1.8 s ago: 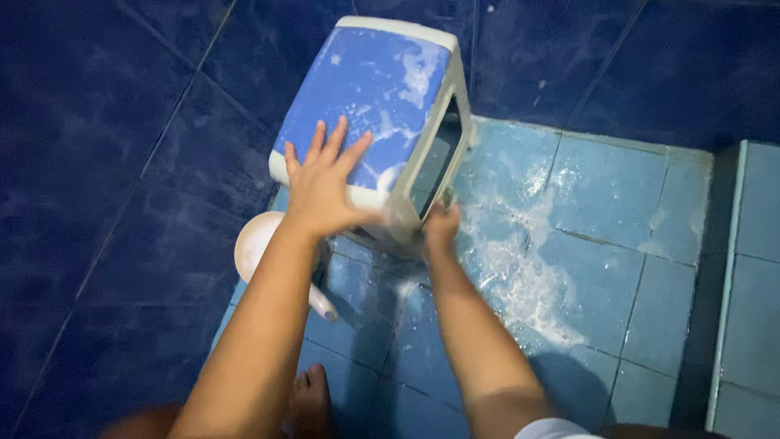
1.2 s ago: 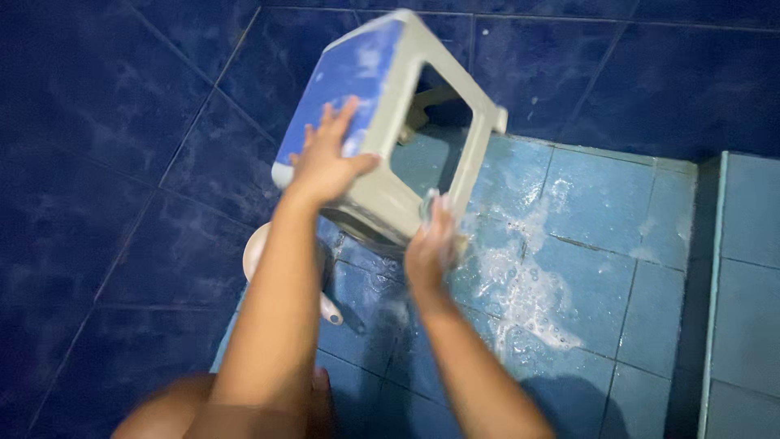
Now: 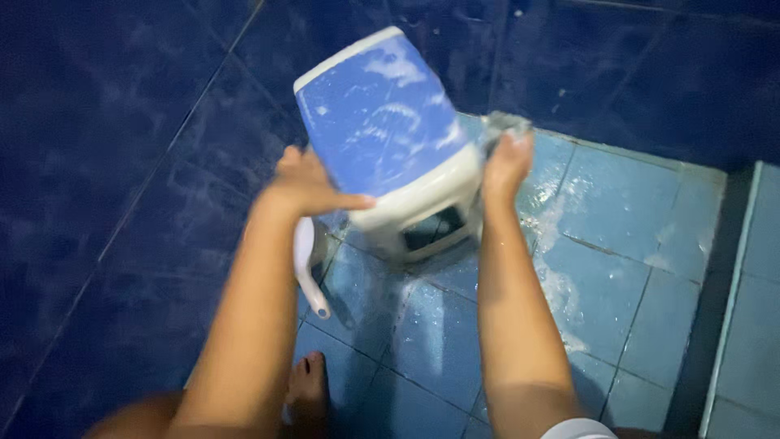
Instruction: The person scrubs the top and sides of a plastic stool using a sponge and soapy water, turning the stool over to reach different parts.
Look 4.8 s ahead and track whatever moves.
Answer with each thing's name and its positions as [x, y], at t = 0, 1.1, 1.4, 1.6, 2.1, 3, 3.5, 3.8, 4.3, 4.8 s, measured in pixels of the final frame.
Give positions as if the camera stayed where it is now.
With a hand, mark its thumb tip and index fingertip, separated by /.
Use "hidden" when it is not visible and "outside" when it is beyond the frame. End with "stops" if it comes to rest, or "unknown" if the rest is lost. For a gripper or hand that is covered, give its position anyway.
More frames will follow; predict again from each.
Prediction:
blue and white plastic stool: [390, 144] [369, 113] [367, 114] [368, 114] [367, 115] [362, 117] [364, 116] [364, 115] [367, 110] [361, 113]
soapy green sponge: [507, 127] [450, 153] [457, 181] [457, 194] [455, 206] [451, 207] [464, 200] [462, 194] [460, 173] [441, 130]
left hand: [363, 211]/[328, 164] [400, 199]/[423, 109] [397, 196]/[422, 105] [395, 196]/[423, 106] [400, 195]/[422, 104] [400, 189]/[420, 100] stops
right hand: [497, 142]/[495, 136] [457, 162]/[449, 157] [457, 182]/[453, 183] [460, 195]/[456, 193] [452, 204]/[460, 207] [460, 201]/[454, 203] [463, 199]/[466, 198] [464, 190]/[469, 190] [458, 177]/[459, 172] [443, 148]/[441, 129]

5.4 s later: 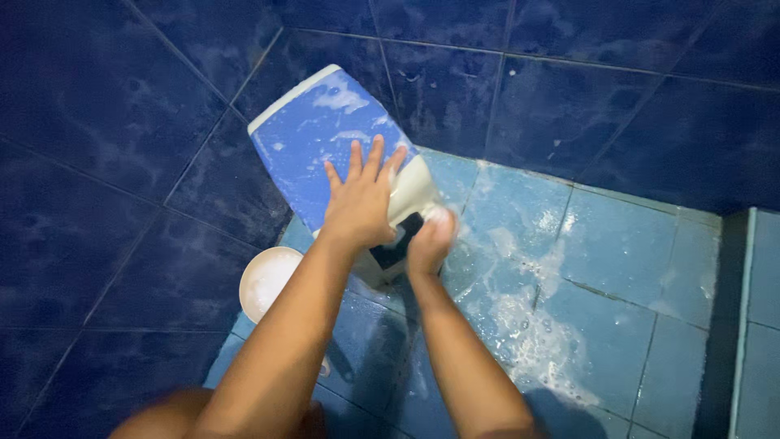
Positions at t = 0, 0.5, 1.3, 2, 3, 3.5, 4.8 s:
blue and white plastic stool: [347, 168] [341, 161] [339, 146] [332, 148] [334, 160] stops
soapy green sponge: [435, 216] [430, 204] [430, 183] [420, 199] [422, 246] [370, 299] [410, 255]
left hand: [387, 239]/[400, 150] [389, 232]/[401, 145] [373, 227]/[395, 140] [381, 222]/[387, 128] [357, 206]/[351, 161] [305, 289]/[301, 294] [347, 240]/[341, 212]
right hand: [433, 217]/[435, 205] [435, 219]/[435, 208] [424, 189]/[424, 175] [417, 208]/[420, 197] [408, 246]/[430, 233] [373, 295]/[366, 274] [417, 247]/[412, 233]

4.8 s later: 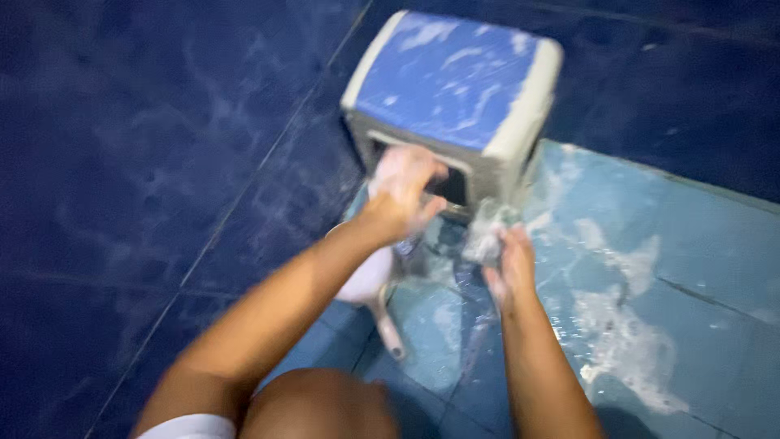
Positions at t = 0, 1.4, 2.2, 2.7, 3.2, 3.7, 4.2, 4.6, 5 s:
blue and white plastic stool: [448, 107] [445, 85] [441, 93] [439, 92] [437, 88] [436, 84] [436, 86] [437, 85] [443, 84]
soapy green sponge: [490, 232] [534, 146] [509, 204] [500, 208] [500, 220] [505, 213] [501, 195] [509, 162] [499, 219]
left hand: [442, 205]/[440, 175] [500, 153]/[476, 129] [490, 157]/[472, 130] [486, 160]/[471, 129] [489, 155]/[472, 124] [490, 156]/[472, 123] [486, 157]/[473, 122] [484, 159]/[475, 122] [472, 169]/[462, 118]
right hand: [500, 224]/[494, 209] [528, 156]/[532, 143] [501, 196]/[493, 188] [498, 205]/[499, 199] [497, 211]/[506, 209] [499, 212]/[517, 209] [497, 194]/[512, 194] [502, 167]/[511, 166] [496, 217]/[498, 217]

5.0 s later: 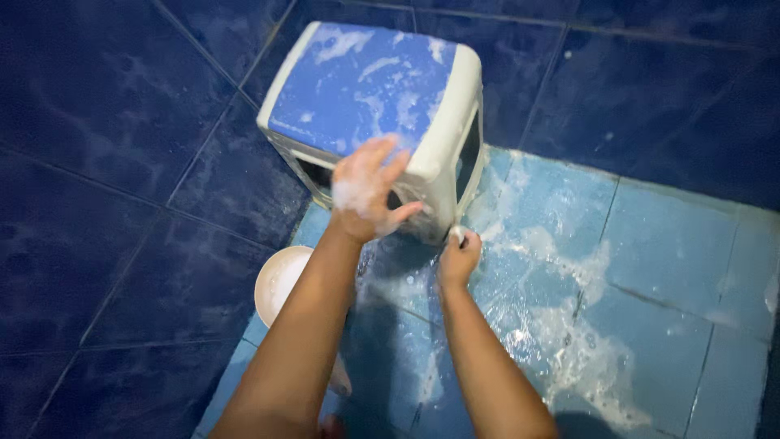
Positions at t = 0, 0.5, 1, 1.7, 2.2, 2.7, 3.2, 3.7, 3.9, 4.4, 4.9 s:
blue and white plastic stool: [375, 119] [392, 137] [440, 164] [382, 154] [372, 157] [380, 156] [377, 157] [383, 154] [384, 149] [383, 152] [375, 154]
soapy green sponge: [458, 235] [481, 242] [527, 162] [483, 96] [461, 135] [453, 97] [444, 96] [436, 80] [463, 126] [464, 136] [454, 135]
left hand: [417, 201]/[400, 151] [384, 188]/[383, 153] [456, 242]/[476, 147] [423, 200]/[428, 114] [436, 182]/[426, 105] [427, 186]/[420, 105] [424, 180]/[417, 109] [428, 184]/[422, 102] [432, 181]/[421, 101] [431, 182]/[424, 103] [421, 183]/[417, 104]
right hand: [455, 235]/[457, 233] [480, 233]/[490, 229] [521, 173]/[540, 150] [475, 109]/[473, 99] [461, 144]/[464, 128] [455, 108]/[452, 94] [446, 106]/[444, 84] [446, 82]/[434, 87] [459, 112]/[449, 120] [463, 127]/[455, 134] [454, 142]/[456, 129]

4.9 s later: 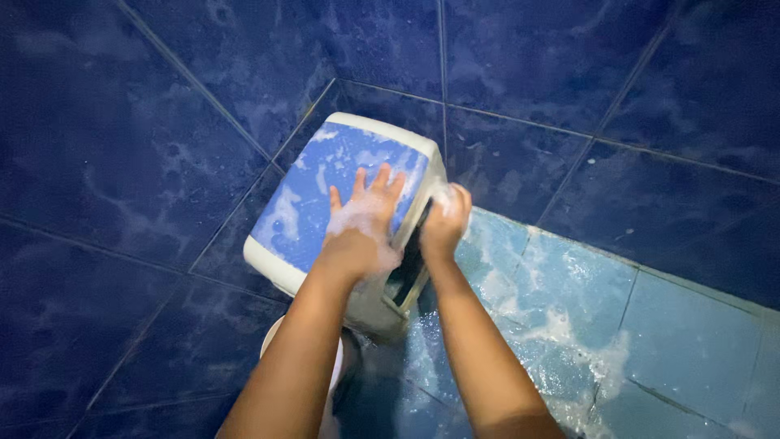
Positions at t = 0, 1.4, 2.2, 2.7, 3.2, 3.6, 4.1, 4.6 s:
blue and white plastic stool: [349, 219] [348, 213] [380, 214] [379, 222] [377, 217] [372, 220] [373, 218] [365, 218]
soapy green sponge: [445, 196] [457, 219] [492, 268] [476, 265] [477, 258] [469, 251] [484, 253] [483, 245]
left hand: [391, 254]/[399, 174] [407, 214]/[397, 177] [402, 247]/[425, 198] [402, 244]/[428, 193] [403, 250]/[427, 197] [403, 253]/[427, 196] [402, 258]/[423, 200] [407, 243]/[423, 197]
right hand: [444, 203]/[448, 190] [459, 220]/[455, 214] [491, 269]/[488, 263] [475, 264]/[480, 254] [474, 264]/[475, 260] [469, 259]/[468, 253] [475, 253]/[482, 252] [480, 246]/[485, 250]

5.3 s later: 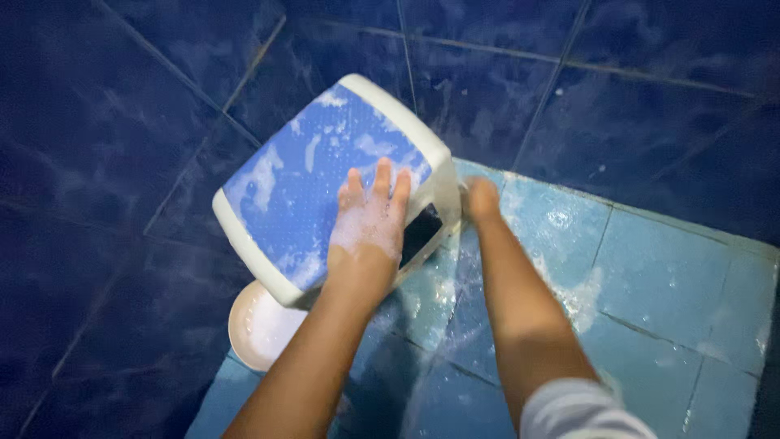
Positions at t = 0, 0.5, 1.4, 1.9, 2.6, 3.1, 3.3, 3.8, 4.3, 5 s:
blue and white plastic stool: [336, 193] [339, 191] [338, 202] [343, 202] [317, 211] [306, 197] [305, 205] [300, 195] [299, 192] [290, 188]
soapy green sponge: [466, 188] [453, 246] [469, 205] [460, 245] [386, 223] [333, 255] [355, 215] [351, 209] [348, 244] [343, 277]
left hand: [388, 219]/[401, 171] [387, 221]/[402, 174] [392, 216]/[400, 169] [409, 223]/[409, 167] [324, 225]/[324, 182] [314, 214]/[316, 170] [315, 214]/[316, 169] [316, 210]/[317, 166] [316, 205]/[318, 159] [346, 210]/[312, 149]
right hand: [462, 189]/[463, 184] [457, 239]/[455, 243] [473, 206]/[475, 204] [463, 241]/[468, 244] [372, 233]/[381, 205] [324, 266]/[332, 233] [338, 244]/[339, 214] [323, 239]/[342, 208] [340, 240]/[360, 210] [333, 296]/[339, 269]

